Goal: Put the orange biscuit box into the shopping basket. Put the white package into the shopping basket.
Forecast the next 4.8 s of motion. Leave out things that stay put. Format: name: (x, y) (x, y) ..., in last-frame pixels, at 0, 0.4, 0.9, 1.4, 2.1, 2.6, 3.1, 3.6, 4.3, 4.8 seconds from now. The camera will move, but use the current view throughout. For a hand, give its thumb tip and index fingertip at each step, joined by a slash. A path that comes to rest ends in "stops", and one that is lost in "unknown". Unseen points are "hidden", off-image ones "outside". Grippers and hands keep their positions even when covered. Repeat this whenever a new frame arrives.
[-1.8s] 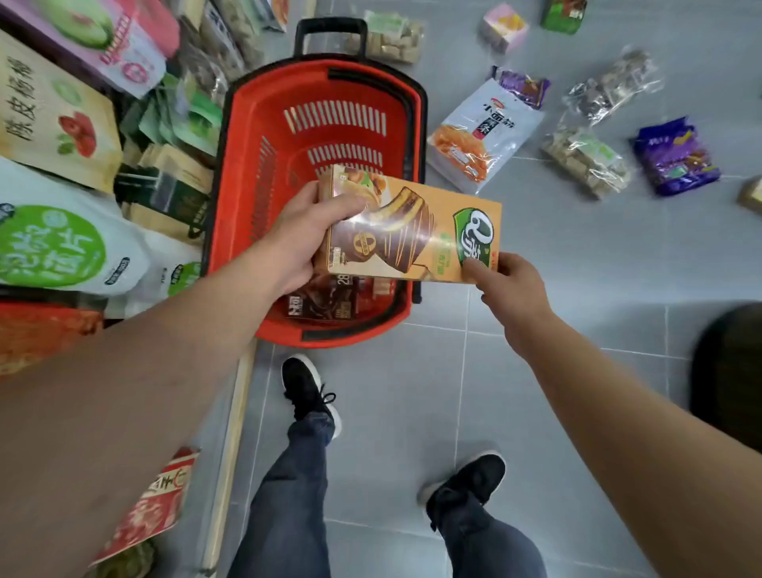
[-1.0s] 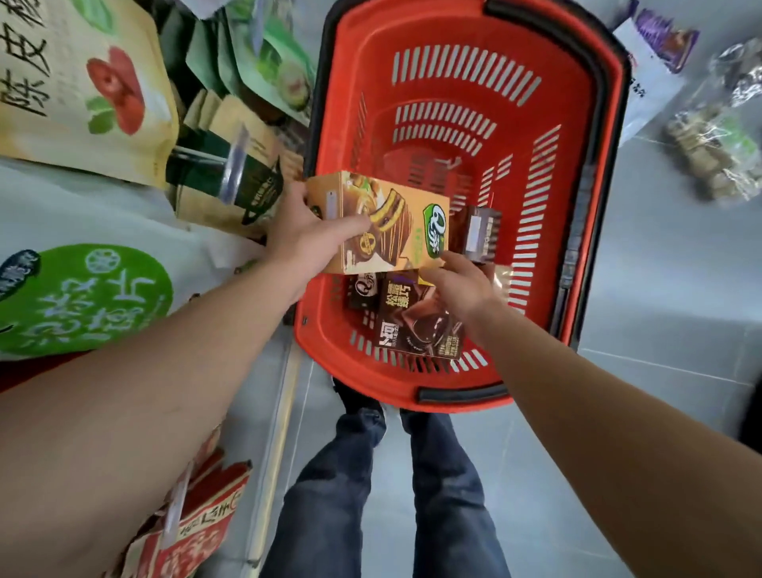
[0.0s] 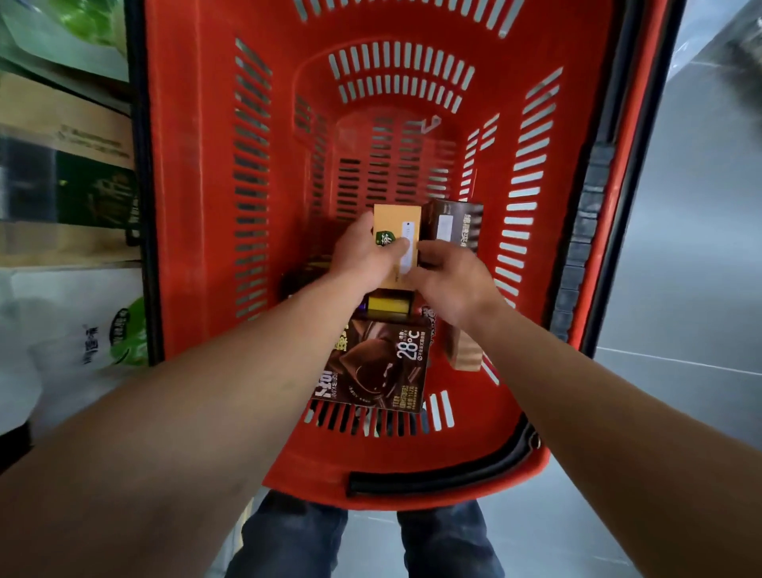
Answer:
orange biscuit box: (396, 242) (401, 250) (402, 249) (413, 242) (401, 244) (395, 248) (380, 269) stops
left hand: (406, 240)/(393, 222) (408, 251)/(396, 225) (393, 253)/(379, 216) (381, 242)/(385, 236) (373, 235)/(375, 245) (397, 289)/(395, 284) outside outside outside outside
right hand: (409, 266)/(408, 243) (437, 282)/(445, 238) (428, 296)/(434, 249) (421, 307)/(409, 266) (418, 305)/(410, 265) (460, 354)/(468, 303) outside outside outside (732, 53)/(723, 44)

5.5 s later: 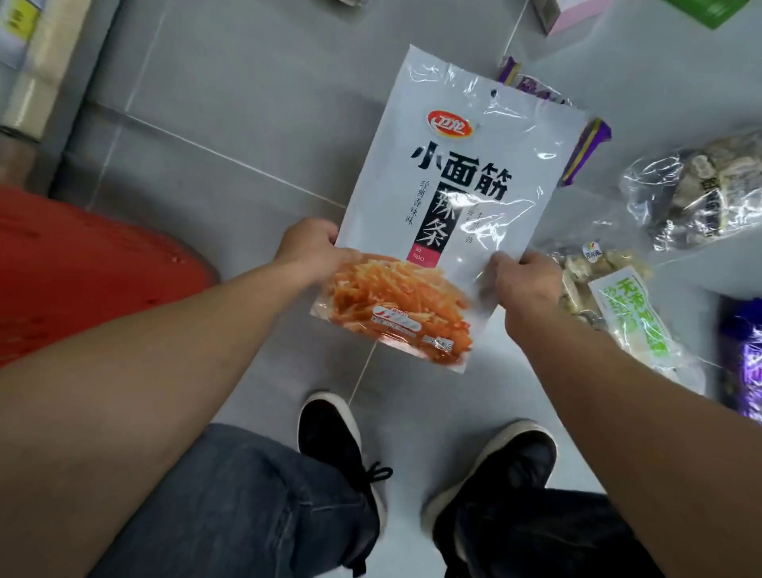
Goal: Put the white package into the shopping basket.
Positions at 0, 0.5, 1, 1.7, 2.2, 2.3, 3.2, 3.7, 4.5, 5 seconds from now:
white spicy-strip snack package: (444, 212) (458, 262) hidden hidden outside outside outside outside outside outside
left hand: (361, 257)/(347, 259) (234, 406)/(229, 410) unknown
right hand: (498, 257)/(493, 262) (680, 304)/(661, 333) unknown

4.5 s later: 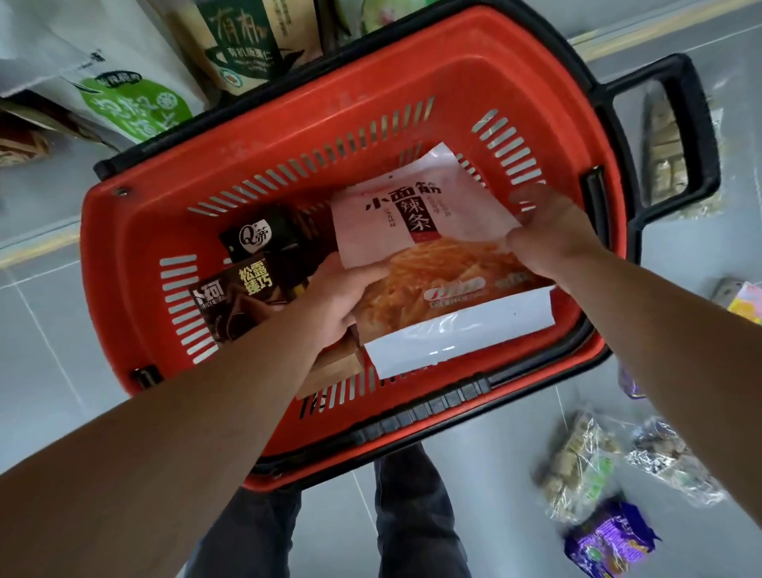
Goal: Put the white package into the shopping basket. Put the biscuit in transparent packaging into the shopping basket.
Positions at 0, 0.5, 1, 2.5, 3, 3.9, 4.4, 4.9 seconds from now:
white spicy-strip snack package: (438, 256) (422, 250) (428, 263) (463, 303) stops
left hand: (395, 266)/(381, 254) (414, 287)/(410, 256) (396, 283)/(389, 257) outside/(698, 562) (638, 500)/(642, 477) (608, 449)/(610, 421) (595, 444)/(583, 428) (608, 457)/(590, 425)
right hand: (512, 230)/(509, 194) (457, 289)/(456, 250) (445, 306)/(451, 259) outside (610, 535)/(611, 530) (586, 491)/(622, 511) (597, 506)/(580, 501) (604, 517)/(595, 518)

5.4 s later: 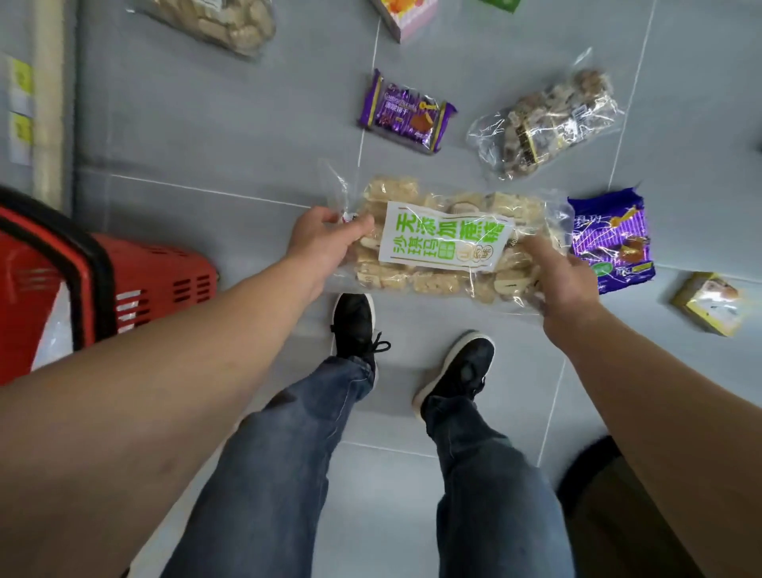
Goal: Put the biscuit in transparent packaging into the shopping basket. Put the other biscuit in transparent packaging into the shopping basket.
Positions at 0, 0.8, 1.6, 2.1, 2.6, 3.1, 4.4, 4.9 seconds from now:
clear biscuit bag with green-and-white label: (446, 243) (150, 259) outside outside outside outside (13, 318) (13, 318)
left hand: (375, 219)/(355, 228) (3, 311)/(48, 331) outside outside outside outside outside outside
right hand: (518, 237)/(527, 251) (235, 163)/(307, 182) outside outside outside outside (111, 119)/(148, 72) outside

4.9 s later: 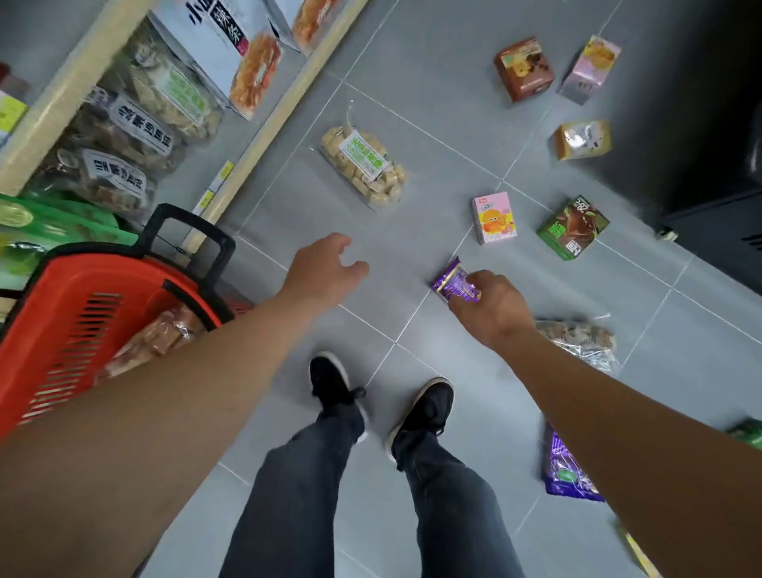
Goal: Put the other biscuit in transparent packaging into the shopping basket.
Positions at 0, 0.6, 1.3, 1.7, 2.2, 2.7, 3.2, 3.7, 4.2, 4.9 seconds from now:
clear biscuit bag with green-and-white label: (363, 163) (363, 163) (363, 163) (366, 162) (387, 176) (386, 182) (386, 195) (351, 157) (141, 235) (97, 393)
left hand: (365, 263)/(348, 240) (357, 199)/(346, 194) (364, 185)/(357, 189) (356, 171)/(345, 167) (345, 164)/(328, 166) (354, 177)/(350, 184) (346, 193)/(340, 206) (283, 165)/(284, 192) (65, 289)/(77, 305) (37, 449)/(52, 460)
right hand: (456, 297)/(464, 285) (400, 201)/(412, 193) (383, 193)/(395, 198) (387, 189)/(393, 193) (422, 168)/(433, 173) (412, 171)/(421, 182) (417, 177)/(424, 189) (402, 107)/(424, 109) (147, 169)/(189, 160) (102, 349)/(122, 341)

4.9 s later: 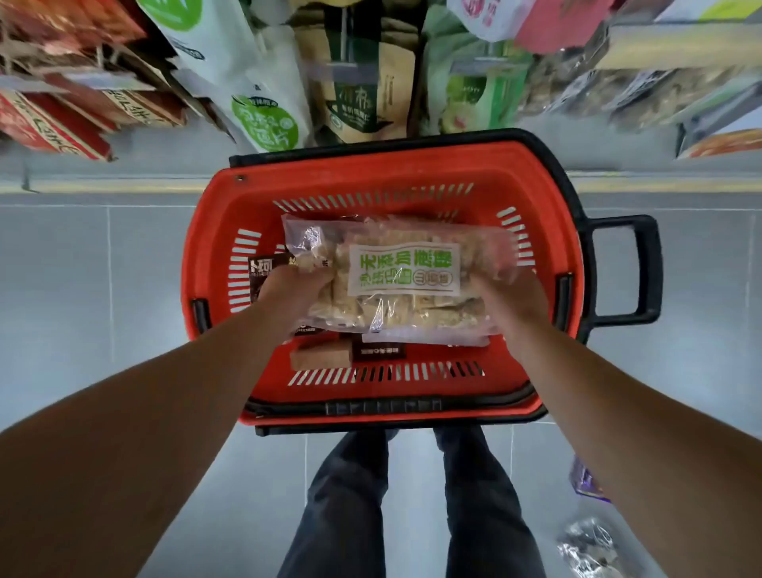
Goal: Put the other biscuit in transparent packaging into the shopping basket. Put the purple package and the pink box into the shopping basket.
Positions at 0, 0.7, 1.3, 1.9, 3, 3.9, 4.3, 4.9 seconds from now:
clear biscuit bag with green-and-white label: (402, 277) (408, 249) (404, 248) (413, 252) (413, 252) hidden hidden hidden
small purple biscuit package: (589, 480) (589, 480) (589, 480) (589, 480) (589, 480) (596, 457) (627, 439) (652, 417)
left hand: (331, 271)/(323, 287) (390, 271)/(385, 217) (382, 268)/(377, 217) (506, 355)/(500, 330) outside (623, 456)/(612, 444) (643, 435)/(637, 428) (655, 417)/(655, 410)
right hand: (473, 274)/(482, 278) (450, 276)/(453, 231) (431, 275)/(446, 243) (562, 410)/(576, 390) outside (613, 479)/(602, 480) (645, 464)/(648, 464) (689, 458)/(701, 478)

